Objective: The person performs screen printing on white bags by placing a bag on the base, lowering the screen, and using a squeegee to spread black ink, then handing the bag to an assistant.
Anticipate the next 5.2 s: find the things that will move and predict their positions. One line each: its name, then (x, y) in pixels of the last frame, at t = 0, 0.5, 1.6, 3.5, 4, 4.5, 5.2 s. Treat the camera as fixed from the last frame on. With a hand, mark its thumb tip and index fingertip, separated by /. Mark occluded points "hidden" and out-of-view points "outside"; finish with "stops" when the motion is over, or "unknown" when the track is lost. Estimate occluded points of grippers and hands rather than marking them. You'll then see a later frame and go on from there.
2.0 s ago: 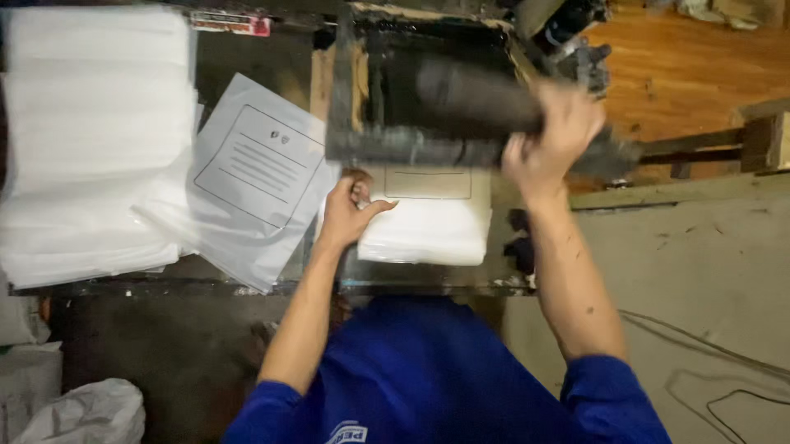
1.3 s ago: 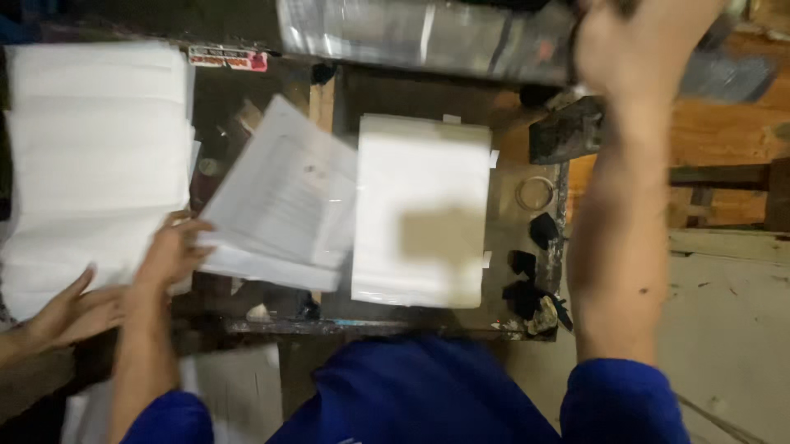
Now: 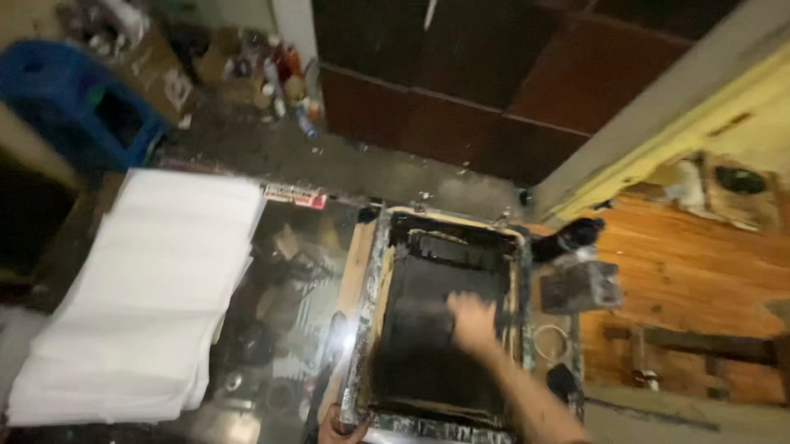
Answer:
black ink squeegee: (447, 308) (509, 314) (484, 350) hidden (569, 173) (433, 394) (442, 303)
hinged screen printing frame: (442, 327) (465, 316) (456, 345) (481, 212) (510, 236) (433, 334) (421, 311)
white plastic bag: (433, 438) (433, 438) (260, 351) hidden hidden hidden hidden
white plastic bag: hidden hidden outside outside (333, 321) (155, 396) hidden
left hand: (366, 419)/(348, 417) (401, 377)/(384, 357) (312, 359)/(317, 357) (394, 373)/(392, 365) (263, 348)/(266, 327) (374, 436)/(355, 398) (363, 420)/(333, 371)
right hand: (455, 321)/(451, 295) (526, 356)/(543, 316) (503, 383)/(509, 348) (504, 156)/(506, 126) (581, 213)/(612, 184) (453, 403)/(450, 377) (457, 324)/(453, 295)

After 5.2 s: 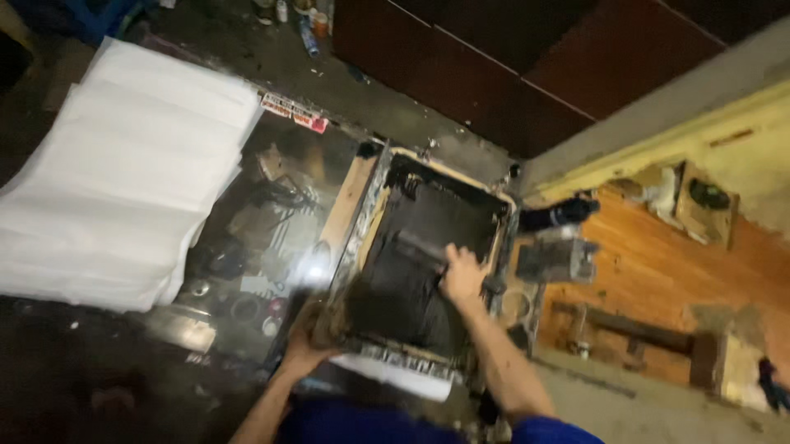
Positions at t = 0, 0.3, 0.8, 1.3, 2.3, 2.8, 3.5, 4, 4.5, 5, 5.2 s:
black ink squeegee: (437, 255) (416, 314) (437, 197) (413, 328) (618, 109) (431, 322) (434, 227) (401, 323) (444, 189) (483, 277) (585, 165)
hinged screen printing frame: (420, 259) (432, 259) (418, 248) (430, 255) (545, 173) (432, 256) (428, 247) (427, 243) (421, 240) (451, 239) (493, 188)
white plastic bag: (395, 375) (395, 375) (395, 375) (395, 375) (337, 284) (151, 340) (151, 340) hidden hidden hidden hidden
white plastic bag: hidden hidden hidden hidden (391, 354) (391, 354) (391, 354) (391, 354) (391, 354) (391, 354) (424, 279)
left hand: (346, 349)/(324, 299) (344, 349)/(325, 329) (349, 337)/(323, 323) (353, 342)/(331, 325) (241, 256)/(245, 241) (355, 347)/(343, 311) (346, 330)/(331, 303) (341, 327)/(317, 308) (349, 323)/(328, 310) (386, 315)/(364, 279) (369, 313)/(360, 288)
right hand: (448, 278)/(450, 250) (424, 333)/(431, 305) (454, 221)/(454, 198) (431, 356)/(432, 318) (616, 171)/(653, 120) (456, 344)/(464, 315) (438, 242)/(448, 215) (425, 333)/(420, 309) (453, 211)/(457, 190) (497, 309)/(510, 287) (584, 223)/(615, 185)

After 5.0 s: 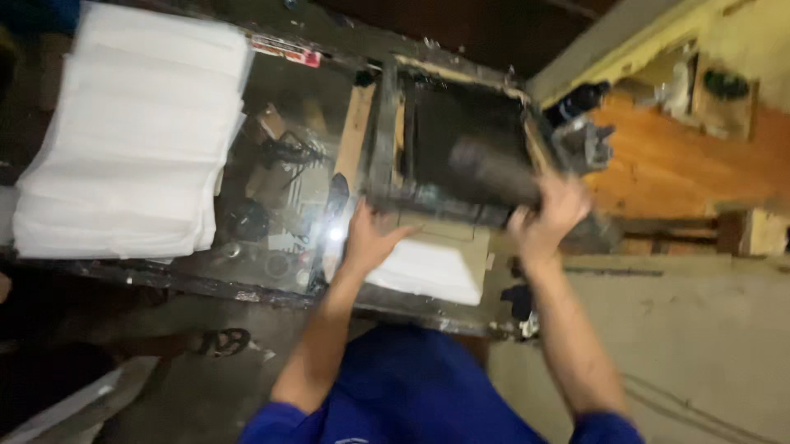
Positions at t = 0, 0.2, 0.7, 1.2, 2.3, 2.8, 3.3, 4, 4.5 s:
black ink squeegee: (504, 175) (597, 26) outside (442, 209) (432, 236) (580, 18) outside (425, 226) (450, 137)
hinged screen printing frame: (467, 146) (504, 74) outside (448, 170) (443, 167) (500, 70) (534, 14) (444, 158) (435, 157)
white plastic bag: (430, 261) (444, 205) (344, 184) (171, 282) hidden hidden hidden hidden hidden
white plastic bag: hidden hidden (414, 279) (414, 279) (414, 279) (439, 206) (333, 158) (278, 131) (278, 131)
left hand: (414, 233)/(388, 205) (396, 244)/(383, 223) (282, 192)/(278, 177) (382, 259)/(353, 242) (377, 251)/(358, 241) (392, 238)/(387, 237) (261, 189)/(261, 179) (369, 243)/(348, 223) (372, 236)/(350, 228)
right hand: (521, 204)/(531, 179) (601, 91)/(630, 40) outside (461, 232)/(466, 202) (451, 262)/(449, 228) (597, 62)/(620, 19) outside (451, 228)/(444, 205) (457, 161)/(456, 136)

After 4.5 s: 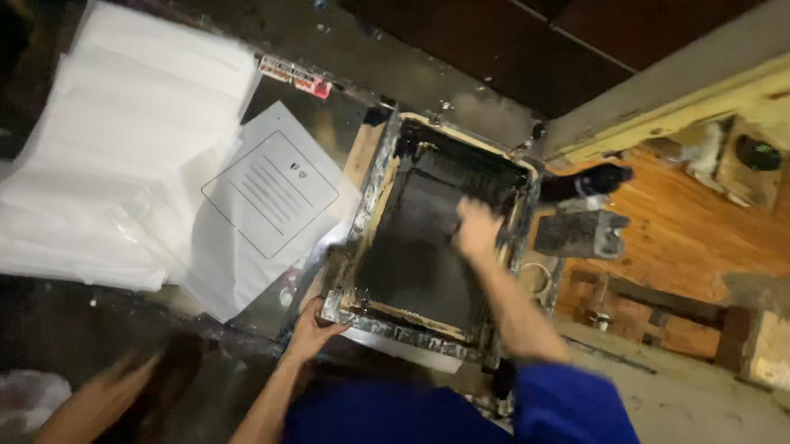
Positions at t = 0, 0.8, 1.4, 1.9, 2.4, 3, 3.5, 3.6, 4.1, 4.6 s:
black ink squeegee: (454, 210) (692, 122) (461, 315) (421, 290) (458, 168) (451, 312) (676, 80) (669, 86) (632, 112) (430, 291)
hinged screen printing frame: (434, 237) (572, 153) (462, 252) (443, 228) (439, 234) (461, 254) (563, 125) (559, 133) (543, 173) (435, 240)
white plastic bag: (401, 352) (385, 243) (70, 408) hidden hidden hidden hidden hidden hidden hidden
white plastic bag: hidden (406, 351) (406, 351) (406, 351) (406, 351) (406, 351) (406, 351) (439, 261) (323, 246) (268, 221)
left hand: (354, 319)/(334, 301) (319, 266)/(318, 253) (314, 380)/(277, 339) (358, 322)/(332, 303) (351, 303)/(341, 275) (344, 320)/(327, 283) (386, 303)/(384, 290) (377, 299)/(373, 286) (241, 257)/(241, 235) (356, 327)/(332, 308)
right hand: (458, 236)/(461, 210) (677, 143)/(732, 92) (475, 347)/(496, 316) (441, 317)/(444, 285) (469, 186)/(476, 167) (479, 339)/(485, 314) (654, 100)/(717, 50) unknown

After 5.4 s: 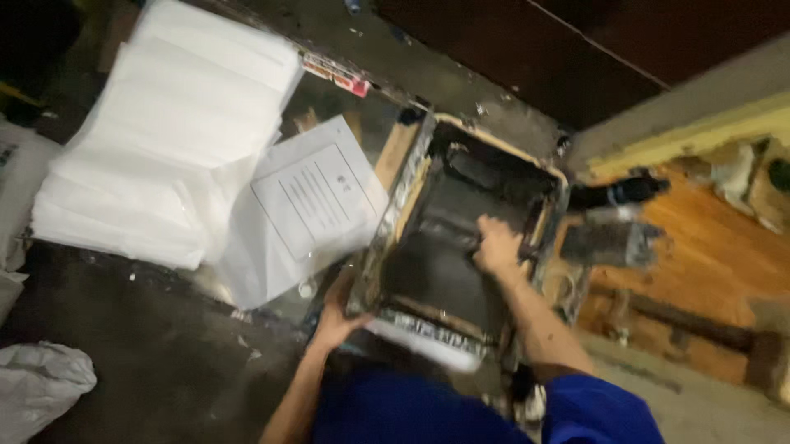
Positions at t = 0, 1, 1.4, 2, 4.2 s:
black ink squeegee: (463, 234) (747, 93) (698, 126) (485, 313) hidden
hinged screen printing frame: (459, 234) (620, 104) (585, 168) (481, 263) hidden
white plastic bag: (426, 345) (426, 345) (447, 270) (131, 306) hidden
white plastic bag: hidden hidden hidden (419, 357) (363, 211)
left hand: (379, 303)/(357, 269) (393, 289)/(387, 291) (354, 280)/(365, 265) (379, 316)/(370, 303) (287, 201)/(297, 205)
right hand: (480, 255)/(482, 219) (759, 78)/(773, 60) (683, 157)/(755, 111) (495, 335)/(511, 313) unknown

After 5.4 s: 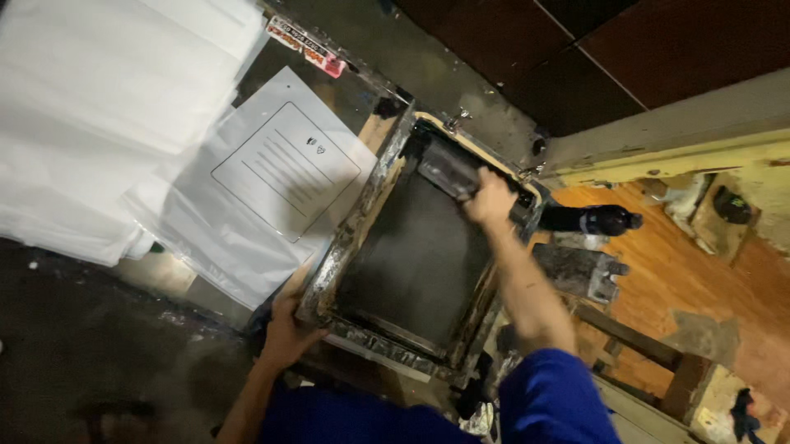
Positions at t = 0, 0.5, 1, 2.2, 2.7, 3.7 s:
black ink squeegee: (459, 173) (406, 336) (740, 265) (436, 246) (424, 279) (771, 144)
hinged screen printing frame: (417, 247) (439, 270) (575, 263) (436, 241) (433, 263) (617, 197)
white plastic bag: (377, 358) (377, 358) (420, 278) hidden hidden hidden
white plastic bag: hidden hidden hidden (377, 354) (377, 354) (414, 277)
left hand: (330, 330)/(298, 299) (339, 345)/(324, 325) (354, 303)/(355, 305) (309, 309)/(307, 317) (313, 331)/(303, 308) (360, 302)/(357, 304)
right hand: (469, 201)/(479, 179) (427, 363)/(437, 338) (721, 295)/(788, 261) (446, 269)/(459, 240) (433, 305)/(443, 272) (731, 222)/outside

